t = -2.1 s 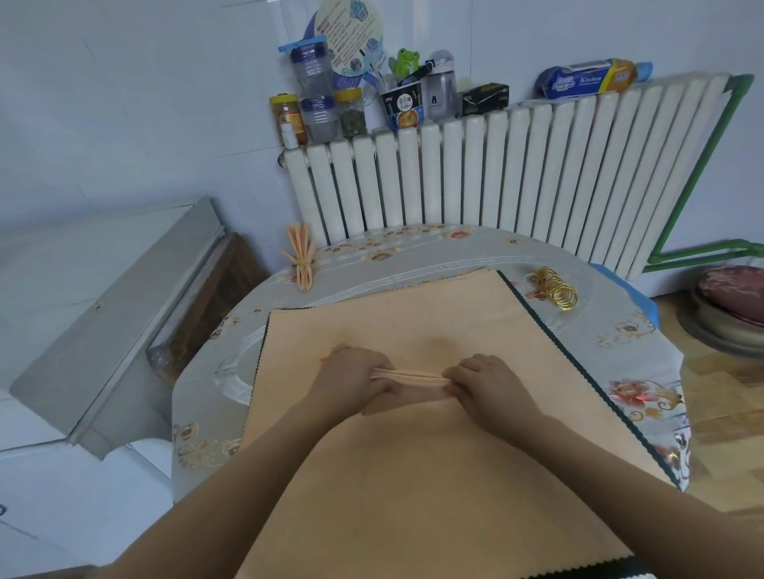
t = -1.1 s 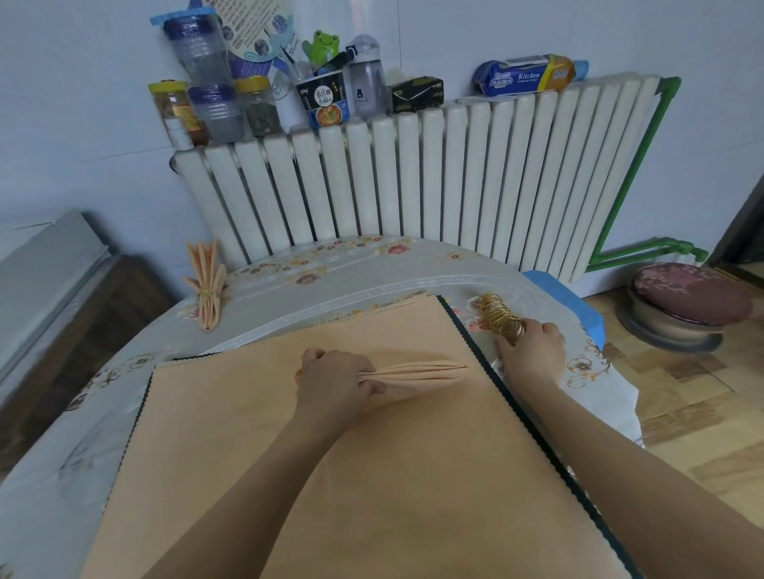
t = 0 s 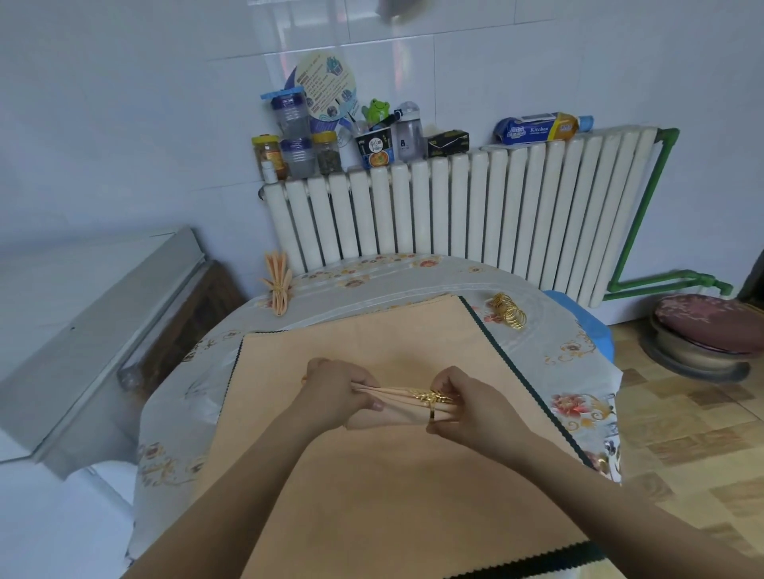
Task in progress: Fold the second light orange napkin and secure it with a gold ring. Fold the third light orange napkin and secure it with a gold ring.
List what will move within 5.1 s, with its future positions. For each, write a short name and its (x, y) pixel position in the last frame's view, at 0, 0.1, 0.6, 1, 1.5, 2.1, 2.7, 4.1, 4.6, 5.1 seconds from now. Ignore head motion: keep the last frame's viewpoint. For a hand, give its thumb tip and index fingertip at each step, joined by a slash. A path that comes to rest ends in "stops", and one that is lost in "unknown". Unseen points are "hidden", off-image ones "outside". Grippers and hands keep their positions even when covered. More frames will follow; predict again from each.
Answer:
light orange cloth napkin: (388, 404) (386, 409) (364, 425) (363, 445) (355, 419) (322, 292) (309, 276) stops
gold leaf napkin ring: (432, 402) (424, 409) (388, 437) (367, 453) (359, 424) (324, 298) (311, 280) stops
light orange cloth napkin: (382, 436) (382, 436) (382, 436) (382, 436) (382, 436) (382, 436) (382, 436) (382, 436) (382, 436) (382, 418)
left hand: (380, 403)/(380, 395) (380, 408)/(380, 397) (368, 415)/(376, 408) (344, 422)/(329, 426) (341, 410)/(345, 420) (311, 290)/(318, 297) (301, 272)/(302, 279) (316, 356)/(320, 356) (323, 512)/(310, 457) (313, 534)/(300, 530)
right hand: (429, 430)/(436, 395) (418, 435)/(425, 397) (370, 462)/(388, 414) (367, 428)/(377, 434) (368, 408)/(367, 417) (333, 293)/(331, 297) (317, 272)/(318, 277) (345, 344)/(335, 341) (387, 491)/(377, 437) (421, 521)/(428, 503)

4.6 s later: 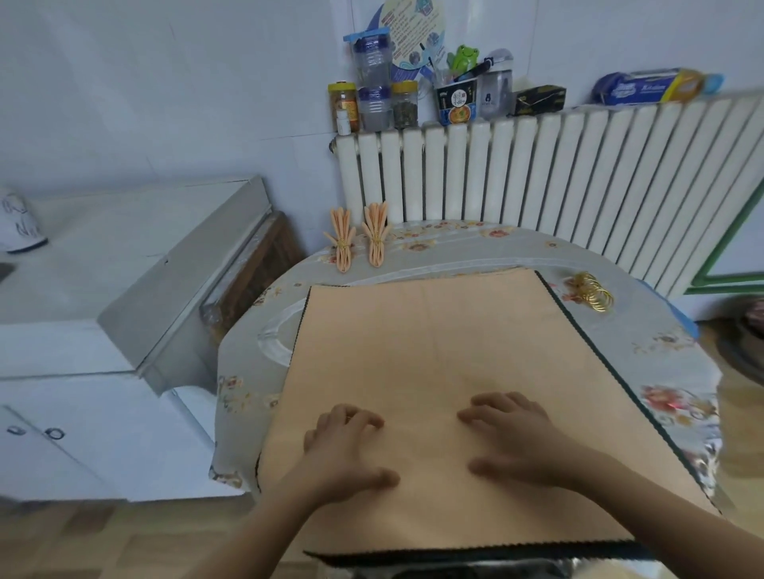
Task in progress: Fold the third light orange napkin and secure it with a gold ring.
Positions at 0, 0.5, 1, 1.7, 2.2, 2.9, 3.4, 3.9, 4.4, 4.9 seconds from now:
light orange cloth napkin: (439, 382) (443, 379) (440, 391) (437, 403) (424, 402) (426, 393) (434, 386) (435, 363) (443, 363) (436, 361)
left hand: (398, 468)/(383, 414) (389, 486)/(378, 481) (381, 434)/(368, 446) (383, 388)/(381, 366) (352, 324)/(353, 331) (364, 324)/(367, 310) (409, 344)/(394, 323) (436, 388)/(428, 356) stops
right hand: (464, 459)/(453, 405) (502, 495)/(510, 479) (510, 432)/(526, 441) (461, 382)/(455, 344) (459, 308)/(455, 312) (446, 309)/(450, 309) (444, 311)/(447, 301) (438, 399)/(437, 407) (527, 390)/(515, 346) (444, 384)/(452, 377)

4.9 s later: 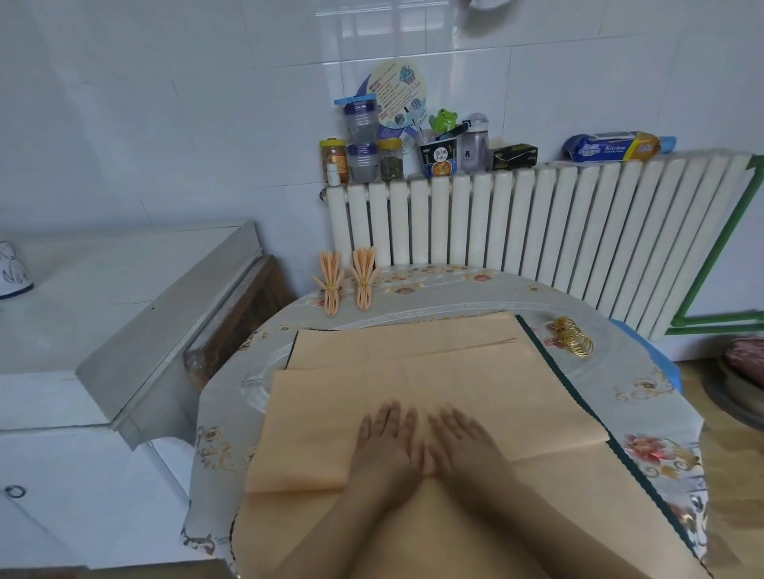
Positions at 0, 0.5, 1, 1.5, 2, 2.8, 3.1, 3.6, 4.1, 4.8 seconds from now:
light orange cloth napkin: (420, 406) (420, 406) (421, 409) (416, 413) (430, 409) (436, 410) (437, 411) (430, 413) (426, 414) (433, 419)
left hand: (422, 436)/(411, 403) (319, 449)/(312, 418) (288, 392)/(295, 389) (304, 386)/(295, 378) (361, 425)/(352, 422) (352, 445)/(348, 410) (349, 447)/(347, 412) (347, 451)/(344, 414) (395, 393)/(392, 367) (398, 382)/(394, 356)
right hand: (426, 431)/(435, 422) (405, 444)/(409, 409) (363, 445)/(361, 414) (364, 454)/(369, 437) (372, 423)/(368, 390) (389, 442)/(399, 439) (388, 448)/(396, 442) (403, 461)/(408, 452) (401, 467)/(407, 459) (440, 383)/(438, 375)

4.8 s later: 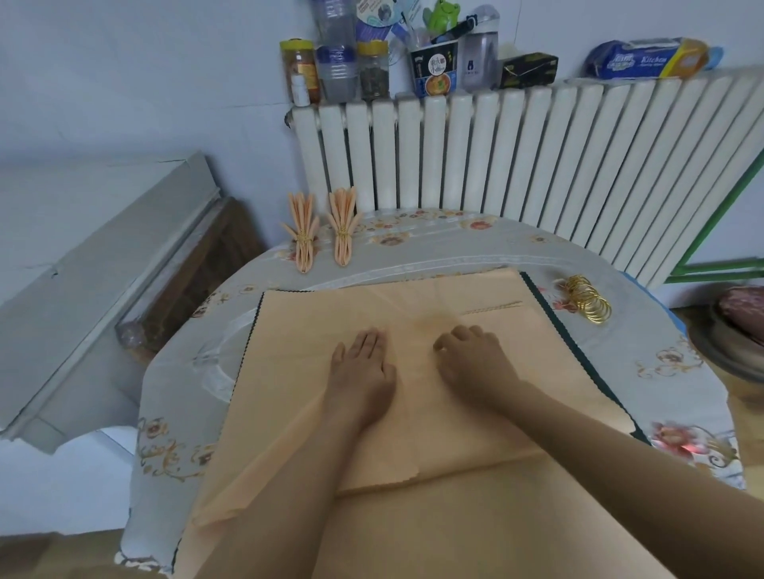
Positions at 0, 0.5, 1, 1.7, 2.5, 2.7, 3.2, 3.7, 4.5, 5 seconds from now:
light orange cloth napkin: (424, 394) (432, 394) (420, 402) (409, 414) (413, 416) (409, 415) (407, 410) (431, 397) stops
left hand: (384, 356)/(380, 324) (385, 354)/(379, 322) (385, 354)/(380, 326) (408, 360)/(379, 323) (410, 363)/(381, 323) (396, 349)/(379, 324) (315, 489)/(325, 484) (378, 356)/(394, 358) (367, 337)/(372, 326) (408, 445)/(424, 424)
right hand: (434, 358)/(431, 346) (488, 309)/(493, 306) (474, 372)/(474, 375) (420, 460)/(420, 452) (415, 482)/(405, 460) (408, 484)/(407, 474) (413, 467)/(423, 471) (404, 463)/(423, 465) (413, 449)/(419, 455) (417, 454)/(417, 453)

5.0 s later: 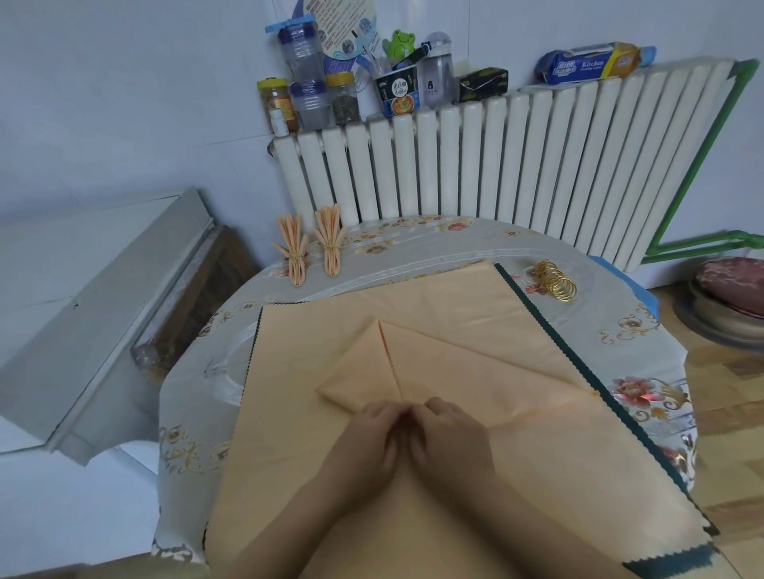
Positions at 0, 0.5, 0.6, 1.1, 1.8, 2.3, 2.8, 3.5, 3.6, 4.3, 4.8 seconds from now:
light orange cloth napkin: (418, 376) (414, 384) (413, 385) (400, 392) (395, 389) (392, 390) (388, 392) (372, 442) (373, 445) (376, 426) (378, 423)
left hand: (398, 423)/(413, 406) (430, 444)/(414, 443) (438, 437)/(420, 426) (419, 440)/(410, 437) (401, 427)/(402, 408) (399, 422)/(412, 408) (385, 422)/(408, 414) (422, 452)/(420, 421) (419, 479)/(414, 435) (349, 435)/(342, 449) (389, 449)/(394, 413)
right hand: (407, 430)/(408, 431) (465, 432)/(459, 429) (472, 433)/(470, 438) (519, 380)/(513, 378) (397, 332)/(399, 322) (400, 334)/(404, 325) (392, 468)/(394, 468) (449, 471)/(452, 470) (444, 468)/(450, 471) (438, 446)/(437, 444) (432, 447)/(434, 451)

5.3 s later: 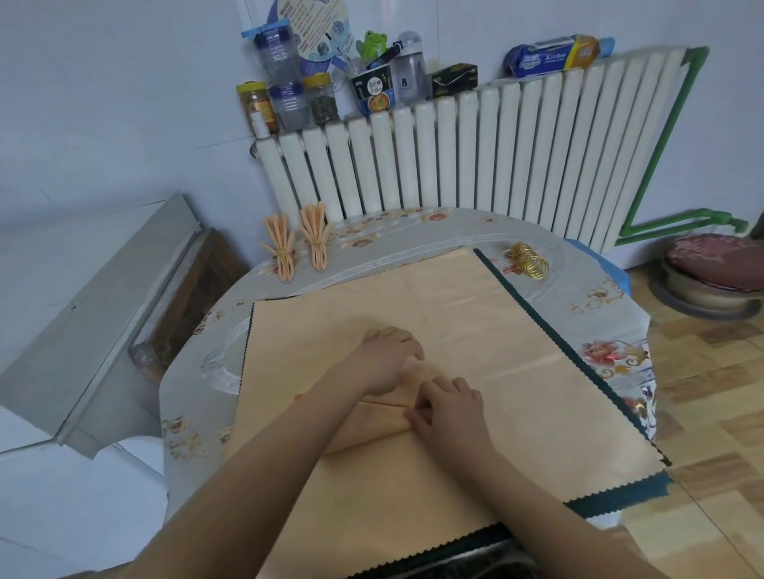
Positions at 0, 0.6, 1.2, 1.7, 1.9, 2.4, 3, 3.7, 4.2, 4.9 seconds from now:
light orange cloth napkin: (376, 406) (372, 402) (368, 408) (366, 418) (367, 414) (370, 419) (372, 419) (367, 416) (358, 396) (408, 307)
left hand: (398, 362)/(423, 352) (396, 386)/(412, 379) (383, 409)/(391, 394) (384, 412)/(386, 398) (384, 409)/(387, 379) (380, 400)/(371, 402) (346, 420)/(346, 415) (356, 417)/(354, 388) (360, 402)/(359, 391) (411, 297)/(406, 296)
right hand: (407, 401)/(417, 397) (417, 399)/(421, 383) (435, 407)/(428, 399) (404, 406)/(409, 395) (405, 404)/(412, 377) (408, 398)/(418, 392) (404, 417)/(404, 404) (395, 404)/(395, 408) (397, 393)/(408, 395) (484, 283)/(493, 267)

